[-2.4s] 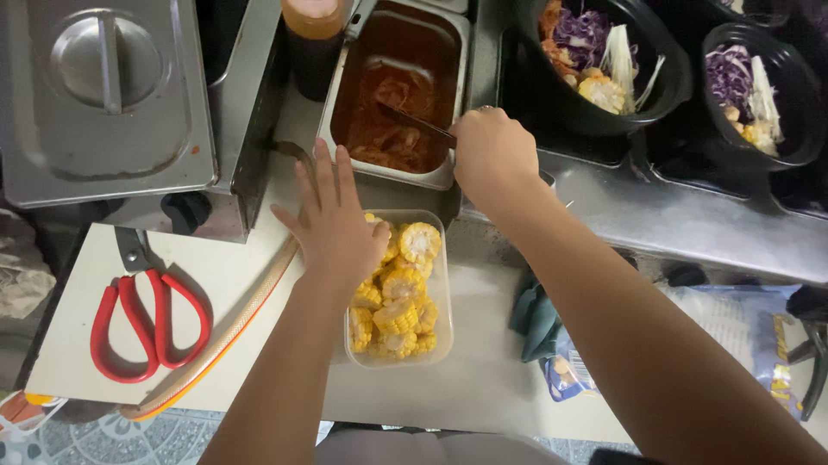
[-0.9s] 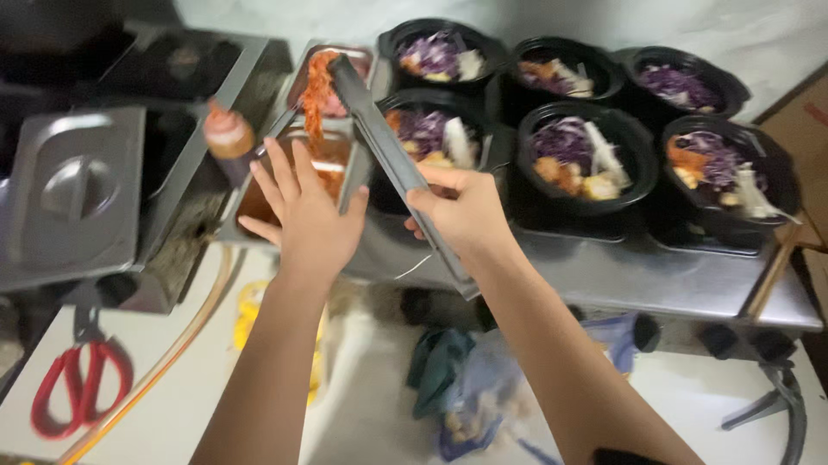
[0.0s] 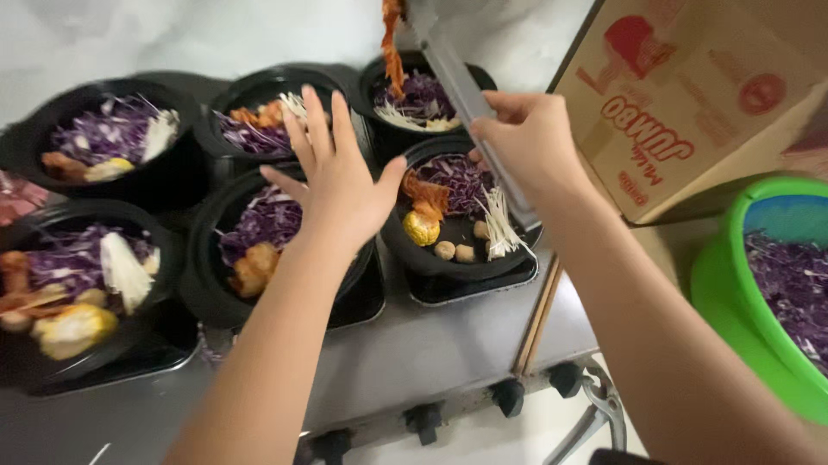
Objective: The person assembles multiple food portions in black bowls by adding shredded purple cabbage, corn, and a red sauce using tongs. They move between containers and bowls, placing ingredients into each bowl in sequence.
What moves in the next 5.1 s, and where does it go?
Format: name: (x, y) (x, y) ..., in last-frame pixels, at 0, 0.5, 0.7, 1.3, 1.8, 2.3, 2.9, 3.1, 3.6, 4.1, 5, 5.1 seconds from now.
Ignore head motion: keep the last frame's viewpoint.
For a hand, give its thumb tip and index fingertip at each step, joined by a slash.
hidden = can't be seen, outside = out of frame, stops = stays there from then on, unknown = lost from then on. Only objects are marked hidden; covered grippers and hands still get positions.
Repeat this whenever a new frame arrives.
metal tongs: (463, 97) (461, 115) (460, 124) (214, 153) outside (6, 398) outside outside outside outside outside outside
clump of red kimchi: (391, 45) (396, 105) stops
left hand: (400, 166)/(331, 97) (393, 156)/(339, 93) (390, 161)/(332, 100) (204, 178)/(74, 127) outside outside outside outside outside outside outside outside
right hand: (476, 124)/(477, 94) (483, 143)/(482, 115) (480, 148)/(475, 126) (249, 191)/(248, 153) outside (29, 414)/(33, 388) outside outside outside outside outside outside

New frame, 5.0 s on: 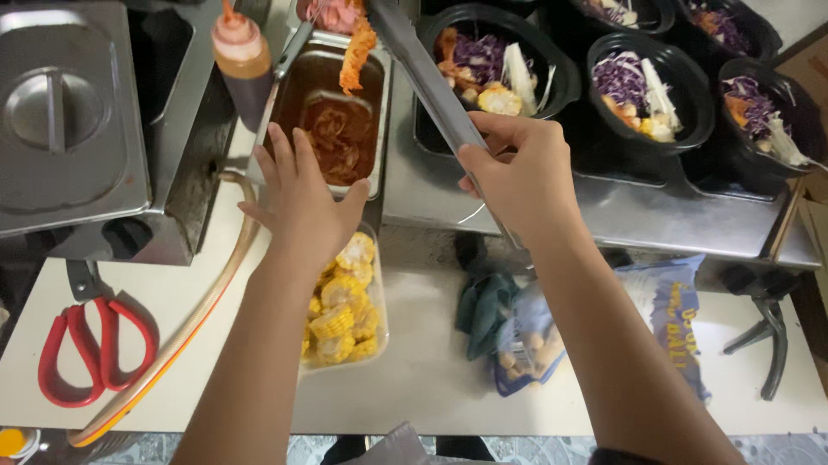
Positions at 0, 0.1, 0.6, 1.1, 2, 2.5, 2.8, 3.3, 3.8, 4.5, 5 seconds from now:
metal tongs: (442, 110) (460, 101) (688, 35) outside (767, 75) (758, 52) (758, 66) (759, 61) (794, 49) outside outside
strip of red kimchi: (356, 54) (373, 36) outside outside (755, 20) (756, 38) (745, 42) (747, 40) (778, 13) outside (798, 2)
left hand: (364, 190)/(293, 131) (385, 174)/(306, 113) (619, 97)/(561, 1) (759, 96)/(728, 13) (716, 117)/(687, 45) (719, 123)/(693, 49) (718, 127)/(688, 53) (713, 134)/(681, 62) (712, 133)/(678, 63) (720, 125)/(682, 51) (716, 124)/(679, 54)
right hand: (466, 149)/(459, 112) (480, 140)/(472, 108) (698, 70)/(693, 35) outside (791, 89)/(774, 68) (779, 71)/(772, 48) (788, 84)/(769, 66) (779, 82)/(776, 60) (811, 73)/(808, 51) outside outside

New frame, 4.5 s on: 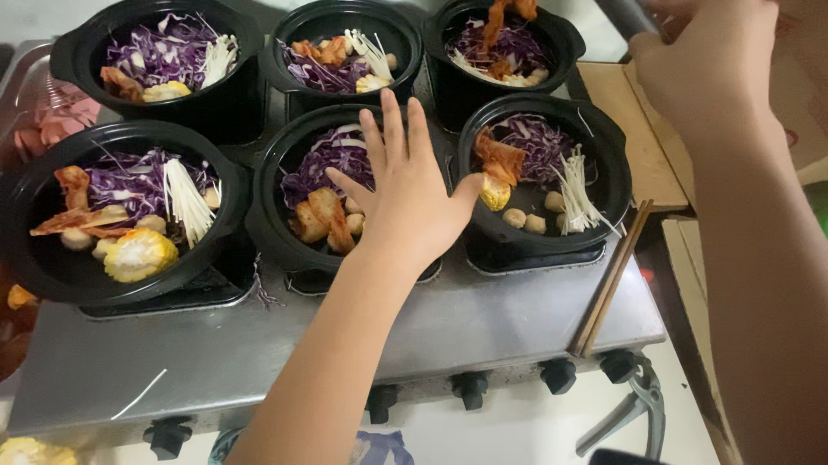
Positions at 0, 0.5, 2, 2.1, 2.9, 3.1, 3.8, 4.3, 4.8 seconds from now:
metal tongs: (630, 18) (621, 19) (590, 67) (590, 66) (591, 77) (589, 81) (566, 62) (589, 61) (617, 53)
strip of red kimchi: (499, 18) (494, 25) (499, 57) (500, 57) (502, 60) (499, 62) (482, 58) (490, 64) (510, 53)
left hand: (479, 184)/(406, 102) (472, 185)/(403, 106) (470, 194)/(403, 117) (477, 193)/(409, 115) (476, 195)/(409, 116) (475, 199)/(410, 120) (469, 194)/(404, 119) (478, 197)/(411, 123) (481, 202)/(415, 125)
right hand: (649, 45)/(650, 3) (639, 50)/(642, 14) (624, 88)/(617, 60) (621, 87)/(610, 57) (614, 97)/(609, 68) (611, 101)/(600, 73) (594, 65)/(605, 51) (623, 62)/(607, 43) (645, 68)/(646, 41)

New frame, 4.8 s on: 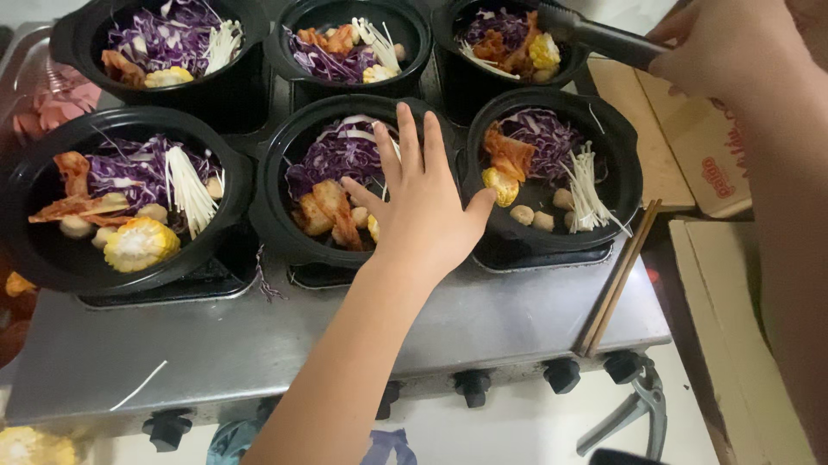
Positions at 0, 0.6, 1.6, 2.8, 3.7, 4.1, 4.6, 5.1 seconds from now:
metal tongs: (631, 49) (625, 53) (625, 25) (61, 82) outside outside outside outside
strip of red kimchi: (524, 45) (519, 55) (514, 23) outside hidden hidden hidden hidden
left hand: (489, 199)/(423, 119) (488, 199)/(423, 116) (500, 203)/(434, 120) (131, 261)/outside outside outside outside outside
right hand: (661, 64)/(662, 36) (642, 70)/(658, 47) (654, 47)/(656, 23) (135, 126)/(109, 74) outside outside outside outside

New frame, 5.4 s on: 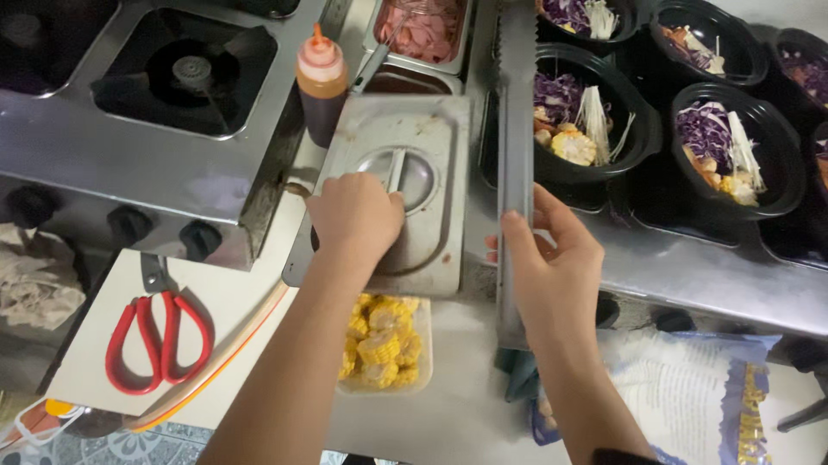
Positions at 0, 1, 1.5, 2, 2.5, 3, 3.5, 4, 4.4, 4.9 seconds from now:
metal tongs: (515, 174) (462, 151) (441, 156) (414, 128) (415, 152) stops
steel pan lid: (395, 181) (398, 153) (393, 140) stops
clear tub of corn pieces: (384, 336) (384, 336) (384, 336) (384, 336) (384, 336) (371, 309) (350, 276) (345, 281) stops
blue and clear bag of food balls: (666, 394) (666, 394) (666, 394) (666, 394) (666, 394) (666, 394) (666, 394) (666, 394) (653, 384) (696, 368)
left hand: (396, 198)/(371, 203) (400, 169)/(378, 167) (396, 155)/(376, 151) (379, 158)/(369, 157) (344, 230)/(334, 218) (331, 320)/(327, 297) (304, 271)/(304, 260) (403, 314)/(396, 294) (539, 428)/(533, 405) (632, 384)/(620, 361)
right hand: (513, 215)/(524, 182) (468, 196)/(480, 169) (444, 200)/(458, 166) (411, 181)/(434, 133) (415, 245)/(422, 215) (406, 327)/(428, 288) (362, 302)/(387, 271) (473, 367)/(489, 340) (620, 428)/(687, 452) (757, 443)/(720, 386)

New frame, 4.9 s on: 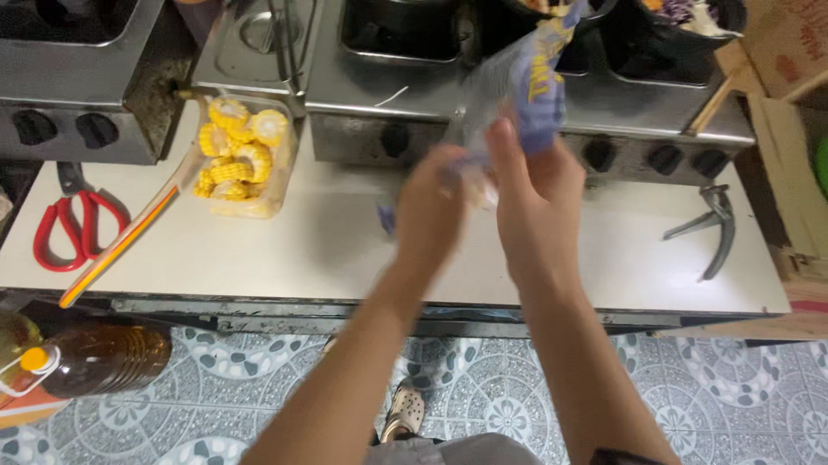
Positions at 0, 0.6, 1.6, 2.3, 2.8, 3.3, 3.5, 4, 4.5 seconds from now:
blue and clear bag of food balls: (498, 116) (437, 151) (423, 127) (443, 155) (434, 176) (448, 185) (470, 199) (439, 206) (426, 223)
left hand: (466, 157)/(463, 150) (366, 163)/(379, 175) (365, 183)/(370, 201) (364, 177)/(374, 187) (364, 143)/(373, 154) (348, 123)/(370, 156) (318, 105)/(327, 142) (415, 181)/(409, 182) (411, 181)/(398, 154)
right hand: (518, 129)/(512, 119) (472, 172)/(474, 179) (450, 211)/(452, 198) (490, 196)/(475, 201) (489, 188)/(474, 188) (550, 149)/(533, 159) (558, 157)/(547, 164) (510, 141)/(516, 153) (442, 190)/(453, 193)

